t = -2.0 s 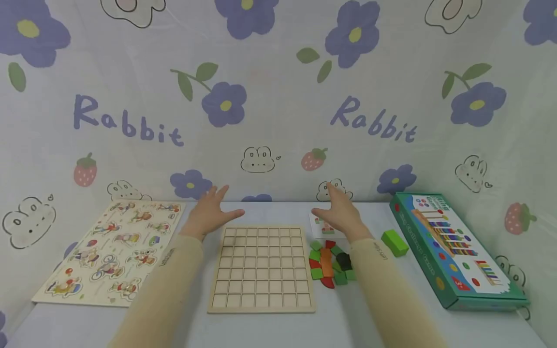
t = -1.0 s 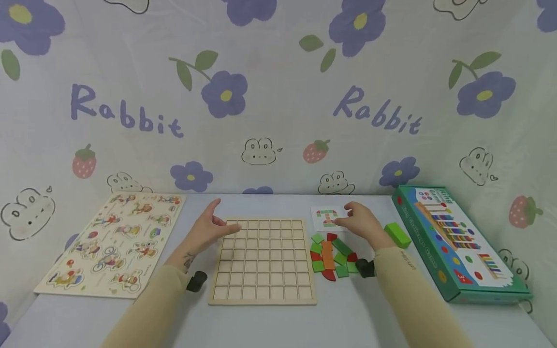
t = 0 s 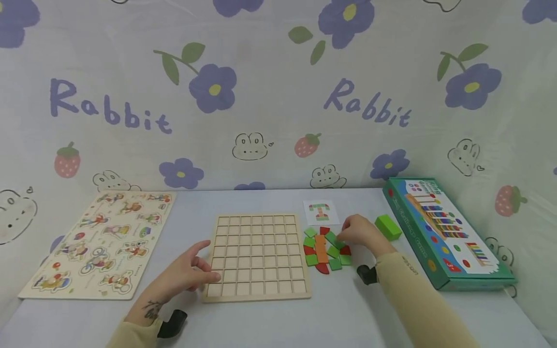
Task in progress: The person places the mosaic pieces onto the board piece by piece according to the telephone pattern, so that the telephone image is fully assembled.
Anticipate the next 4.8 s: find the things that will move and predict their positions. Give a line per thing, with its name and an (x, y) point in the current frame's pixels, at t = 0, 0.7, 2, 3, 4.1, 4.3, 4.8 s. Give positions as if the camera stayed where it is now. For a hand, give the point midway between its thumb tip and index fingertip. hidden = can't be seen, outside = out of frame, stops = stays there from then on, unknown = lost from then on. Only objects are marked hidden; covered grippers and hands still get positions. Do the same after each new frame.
green square tile: (339, 245) (338, 244) (319, 224) (280, 237) stops
left hand: (226, 249) (222, 262) (222, 271) unknown
right hand: (339, 230) (340, 236) (323, 223) (288, 232) (300, 216) (324, 213) (345, 239)

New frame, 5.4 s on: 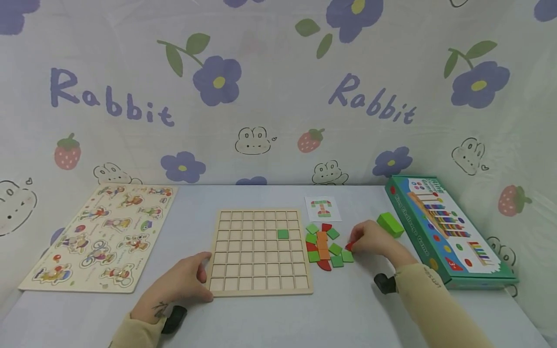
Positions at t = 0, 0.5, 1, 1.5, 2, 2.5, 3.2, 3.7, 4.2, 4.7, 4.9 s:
red quarter-circle tile: (350, 246) (315, 216) (284, 216) (281, 223) stops
green square tile: (333, 234) (333, 234) (333, 234) (333, 234) (333, 234) (333, 234) (333, 234) (332, 233) (331, 222) (281, 215) (272, 220)
right hand: (348, 239) (314, 209) (289, 212) (287, 217) (288, 218) (288, 218) (330, 219) (334, 232) (333, 221) (288, 213) (280, 216)

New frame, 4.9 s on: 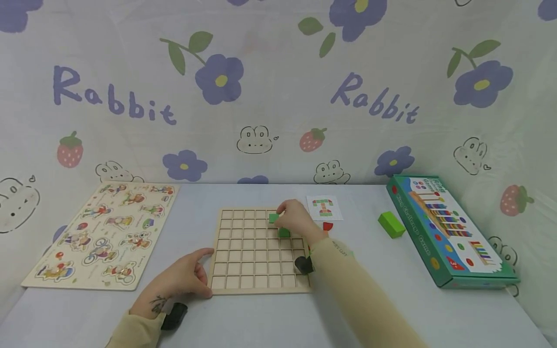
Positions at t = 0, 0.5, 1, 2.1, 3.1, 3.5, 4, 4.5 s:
light green square tile: (349, 255) (349, 255) (349, 255) (349, 255) (318, 223) (278, 215) (264, 220) (260, 222)
right hand: (281, 215) (281, 218) (280, 217) (348, 246) (323, 221) (286, 214) (274, 216) (271, 217)

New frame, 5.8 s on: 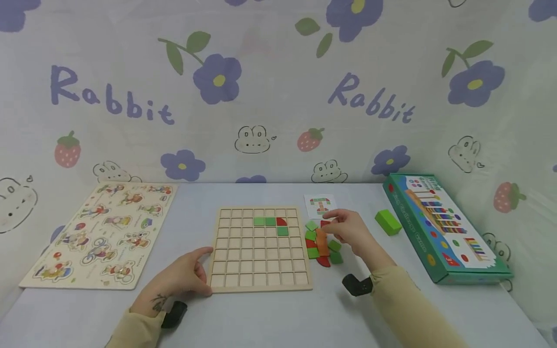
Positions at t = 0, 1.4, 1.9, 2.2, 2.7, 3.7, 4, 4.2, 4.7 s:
green square tile: (336, 258) (333, 247) (281, 224) (259, 219) (250, 220) stops
right hand: (323, 218) (333, 241) (288, 220) (268, 216) (260, 215) (258, 216) (271, 206) (294, 202) (328, 216)

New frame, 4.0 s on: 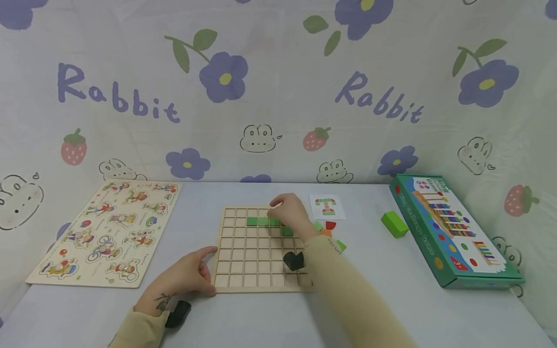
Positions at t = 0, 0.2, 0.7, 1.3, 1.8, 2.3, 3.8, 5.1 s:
red quarter-circle tile: (331, 224) (331, 224) (331, 224) (329, 226) (333, 227) (335, 223) (249, 219) (240, 222)
right hand: (275, 206) (299, 202) (333, 217) (333, 225) (334, 225) (335, 223) (257, 211) (251, 216)

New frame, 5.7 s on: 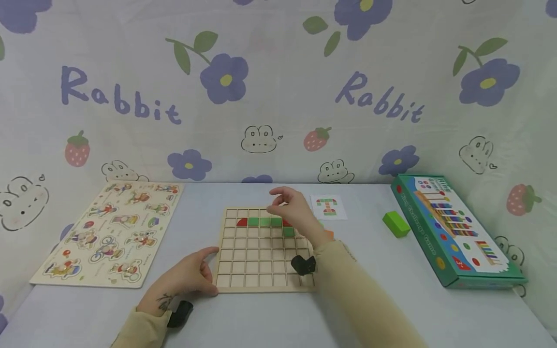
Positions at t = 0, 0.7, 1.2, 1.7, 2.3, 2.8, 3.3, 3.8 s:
lime green square tile: (340, 247) (340, 247) (341, 246) (340, 244) (291, 217) (252, 224) (244, 231) (241, 231)
right hand: (274, 199) (341, 233) (341, 243) (340, 239) (296, 214) (260, 221) (253, 225) (251, 226)

